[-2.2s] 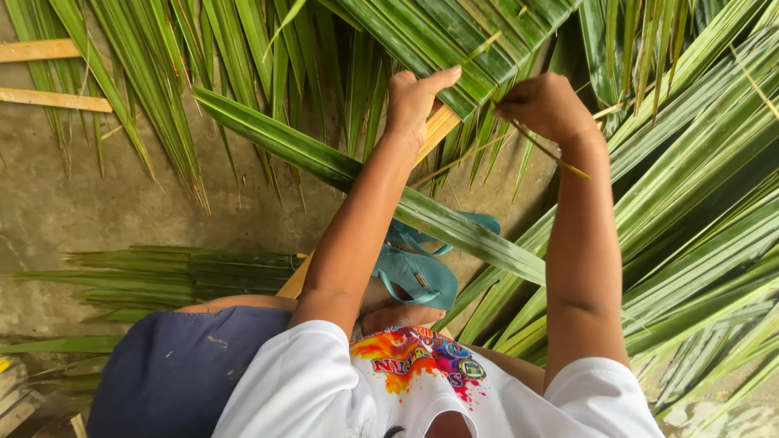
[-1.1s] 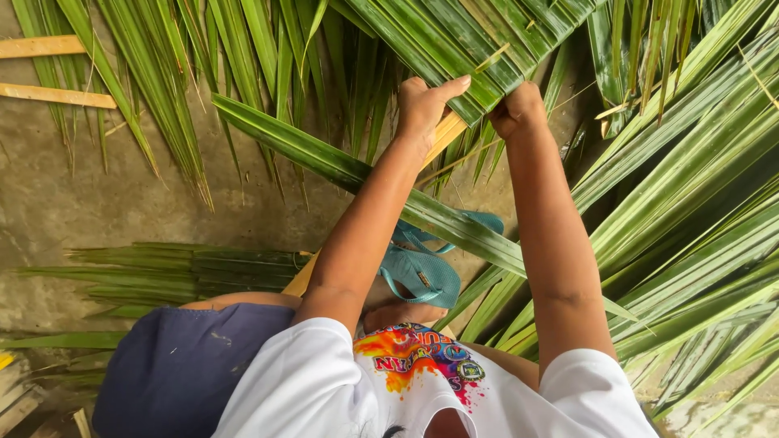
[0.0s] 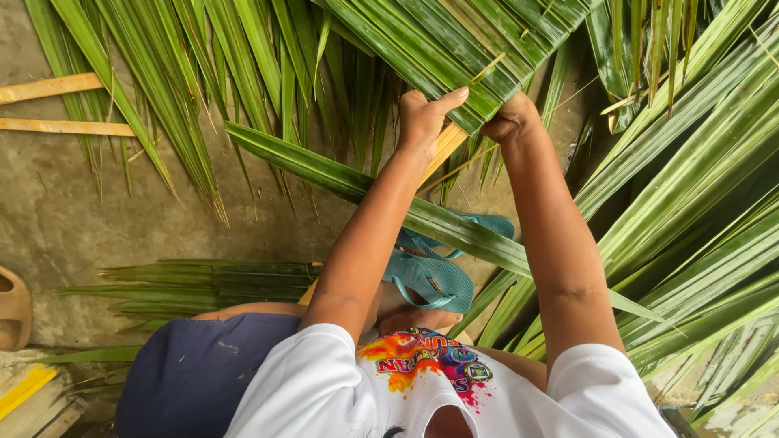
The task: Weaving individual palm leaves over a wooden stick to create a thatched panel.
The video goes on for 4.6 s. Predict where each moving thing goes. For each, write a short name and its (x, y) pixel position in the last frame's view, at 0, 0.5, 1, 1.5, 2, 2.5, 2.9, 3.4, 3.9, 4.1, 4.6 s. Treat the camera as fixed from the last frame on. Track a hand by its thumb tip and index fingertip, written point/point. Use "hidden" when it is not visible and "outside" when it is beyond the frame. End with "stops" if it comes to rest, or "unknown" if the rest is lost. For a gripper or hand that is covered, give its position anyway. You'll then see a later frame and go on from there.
thatched palm leaf panel: (463, 49) (463, 50) (475, 38) (475, 44) (474, 46) (471, 46) (476, 67) (470, 80) (486, 63) stops
long wooden stick: (310, 292) (311, 289) (323, 291) (324, 286) (324, 284) (321, 286) (429, 166) (374, 223) stops
thin stitching strip: (489, 67) (488, 72) (490, 91) (447, 147) (403, 226) (400, 221) (474, 135) (527, 74) stops
long green palm leaf: (426, 219) (426, 219) (426, 219) (426, 219) (426, 219) (426, 219) (426, 219) (442, 215) (442, 156) (468, 169) (472, 182)
left hand: (462, 93)/(458, 91) (480, 85)/(449, 98) (470, 99)/(450, 110) (470, 102)/(448, 116) (472, 102)/(448, 118) (467, 99)/(444, 111) (455, 88)/(455, 109) (398, 55)/(384, 90) (447, 71)/(429, 73) (408, 173)/(385, 178) (428, 153)/(428, 151)
right hand: (485, 88)/(474, 90) (486, 102)/(468, 105) (472, 110)/(475, 101) (402, 193)/(409, 197) (342, 282)/(347, 295) (355, 282)/(346, 286) unknown

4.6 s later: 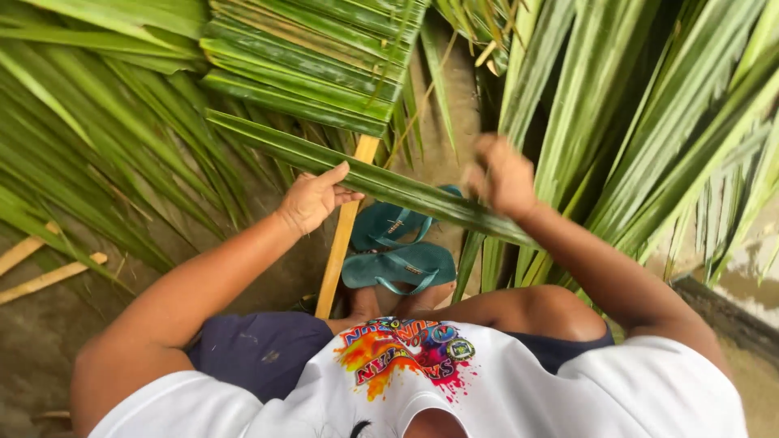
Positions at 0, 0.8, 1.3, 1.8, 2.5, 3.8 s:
long green palm leaf: (377, 183) (340, 192) (294, 214) (297, 212) (317, 199) (305, 200)
left hand: (347, 169)/(349, 167) (329, 154)/(336, 152) (346, 168)/(338, 158) (346, 159)/(317, 170) (324, 157)/(324, 154) (307, 148)/(306, 152)

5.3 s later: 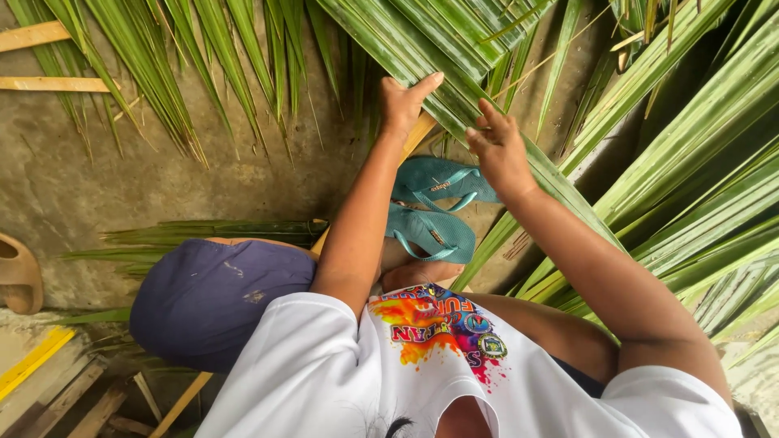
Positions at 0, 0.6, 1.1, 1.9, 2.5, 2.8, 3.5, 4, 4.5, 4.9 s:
thatched palm leaf panel: (481, 27) (481, 27) (481, 27) (464, 33) (450, 36) (453, 32) (454, 30) (444, 28) (440, 25) (441, 22)
long green palm leaf: (456, 112) (451, 102) (421, 79) (398, 59) (386, 52) (389, 49) (382, 49) (377, 39) (385, 30) (386, 32)
long green palm leaf: (469, 97) (463, 88) (433, 64) (422, 48) (409, 42) (412, 39) (409, 38) (404, 30) (412, 21) (413, 21)
left hand: (441, 79)/(433, 90) (439, 73)/(427, 93) (435, 75)/(432, 78) (360, 27)/(357, 10) (437, 68)/(437, 76) (438, 66)/(438, 80) (440, 62)/(438, 87) (441, 58)/(439, 71) (452, 47)/(451, 68) (448, 47)/(441, 80)
right hand: (473, 141)/(482, 126) (459, 111)/(477, 98) (455, 85)/(452, 91) (453, 83)/(460, 95) (459, 77)/(457, 76) (472, 70)/(456, 67) (445, 126)/(440, 128) (445, 120)/(438, 119) (455, 110)/(449, 111) (469, 92)/(481, 101)

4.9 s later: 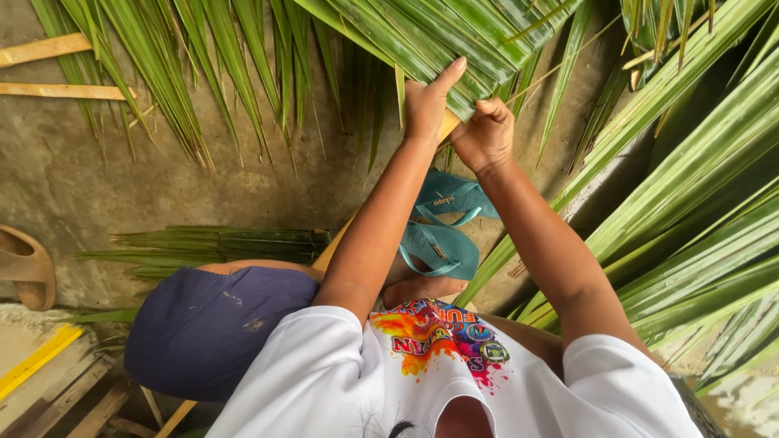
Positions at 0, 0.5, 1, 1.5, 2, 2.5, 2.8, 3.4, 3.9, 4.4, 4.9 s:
thatched palm leaf panel: (450, 39) (445, 40) (466, 3) (462, 12) (475, 13) (471, 17) (473, 18) (467, 21) (474, 19) (469, 18) (465, 27)
long green palm leaf: (422, 36) (421, 37) (410, 25) (406, 24) (421, 22) (424, 23) (426, 24) (421, 26) (425, 29) (425, 22) (429, 29)
left hand: (456, 63)/(449, 94) (455, 64)/(452, 71) (460, 76)/(433, 77) (454, 73)/(433, 75) (463, 64)/(437, 82) (478, 65)/(462, 70) (463, 69)/(449, 78) (472, 63)/(457, 84) (477, 62)/(461, 79) (463, 63)/(458, 72) (464, 61)/(463, 67)
right hand: (477, 106)/(488, 115) (491, 79)/(466, 60) (495, 87)/(465, 72) (483, 90)/(472, 65) (480, 110)/(471, 120) (478, 121)/(473, 117) (491, 114)/(489, 108) (482, 65)/(489, 73) (485, 64)/(486, 77) (498, 55)/(493, 54) (538, 50)/(525, 37)

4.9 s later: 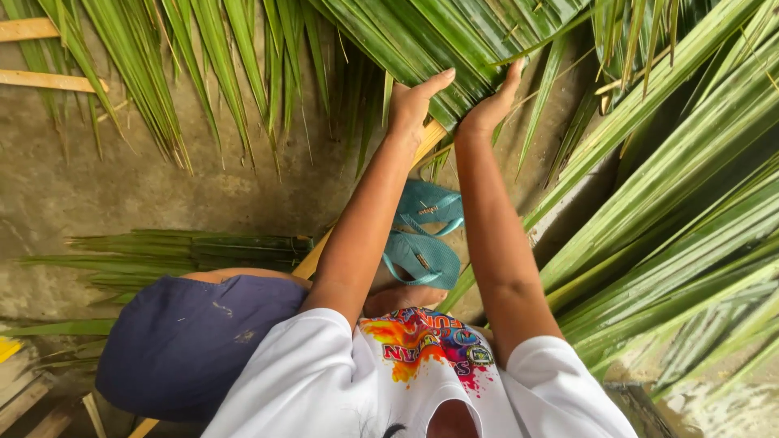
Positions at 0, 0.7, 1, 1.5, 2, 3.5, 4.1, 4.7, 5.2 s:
thatched palm leaf panel: (450, 43) (453, 40) (453, 38) (459, 35) (448, 39) (459, 36) (474, 22) (478, 25) (480, 28)
thin stitching strip: (554, 36) (554, 36) (554, 36) (554, 36) (554, 36) (554, 36) (582, 27) (453, 121) (441, 125)
left hand: (450, 76)/(448, 81) (448, 75)/(446, 89) (453, 82)/(451, 86) (452, 73)/(451, 83) (455, 85)/(446, 99) (454, 75)/(449, 93) (455, 74)/(447, 97) (452, 72)/(438, 98) (452, 72)/(436, 100)
right hand: (518, 70)/(505, 56) (467, 82)/(474, 75) (472, 76)/(477, 76) (470, 79)/(477, 81) (474, 63)/(472, 71) (687, 10)/outside outside/(704, 4) (479, 82)/(480, 77) (478, 83)/(471, 81)

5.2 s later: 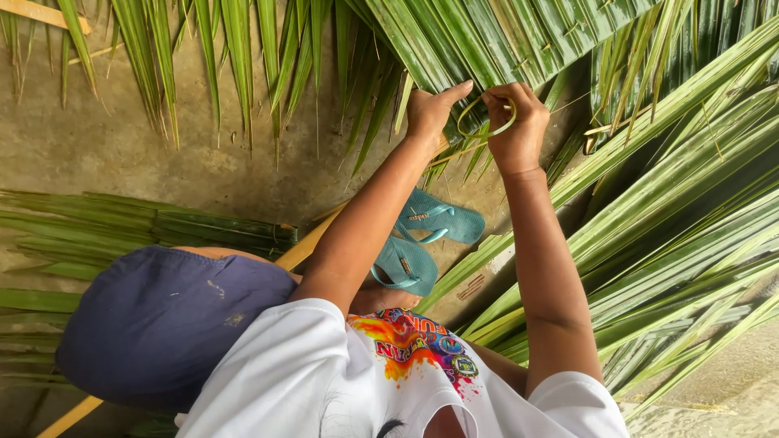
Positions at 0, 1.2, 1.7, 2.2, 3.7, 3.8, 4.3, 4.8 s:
thatched palm leaf panel: (499, 49) (481, 37) (469, 30) (481, 9) (471, 32) (469, 34) (470, 40) (468, 48)
long wooden stick: (304, 247) (294, 247) (289, 239) (293, 233) (288, 239) (287, 240) (289, 244) (288, 247)
thin stitching strip: (487, 131) (472, 100) (452, 81) (457, 74) (459, 69) (457, 71) (458, 80) (460, 84)
left hand: (466, 85)/(446, 109) (455, 72)/(444, 92) (444, 54)/(432, 79) (453, 68)/(426, 81) (445, 64)/(432, 84) (445, 66)/(438, 81) (446, 74)/(441, 78) (448, 78)/(442, 80)
right hand: (494, 100)/(489, 97) (489, 98)/(493, 91) (456, 94)/(454, 101) (458, 79)/(456, 89) (462, 79)/(458, 89) (460, 79)/(457, 90) (456, 80)/(456, 95) (455, 84)/(461, 103)

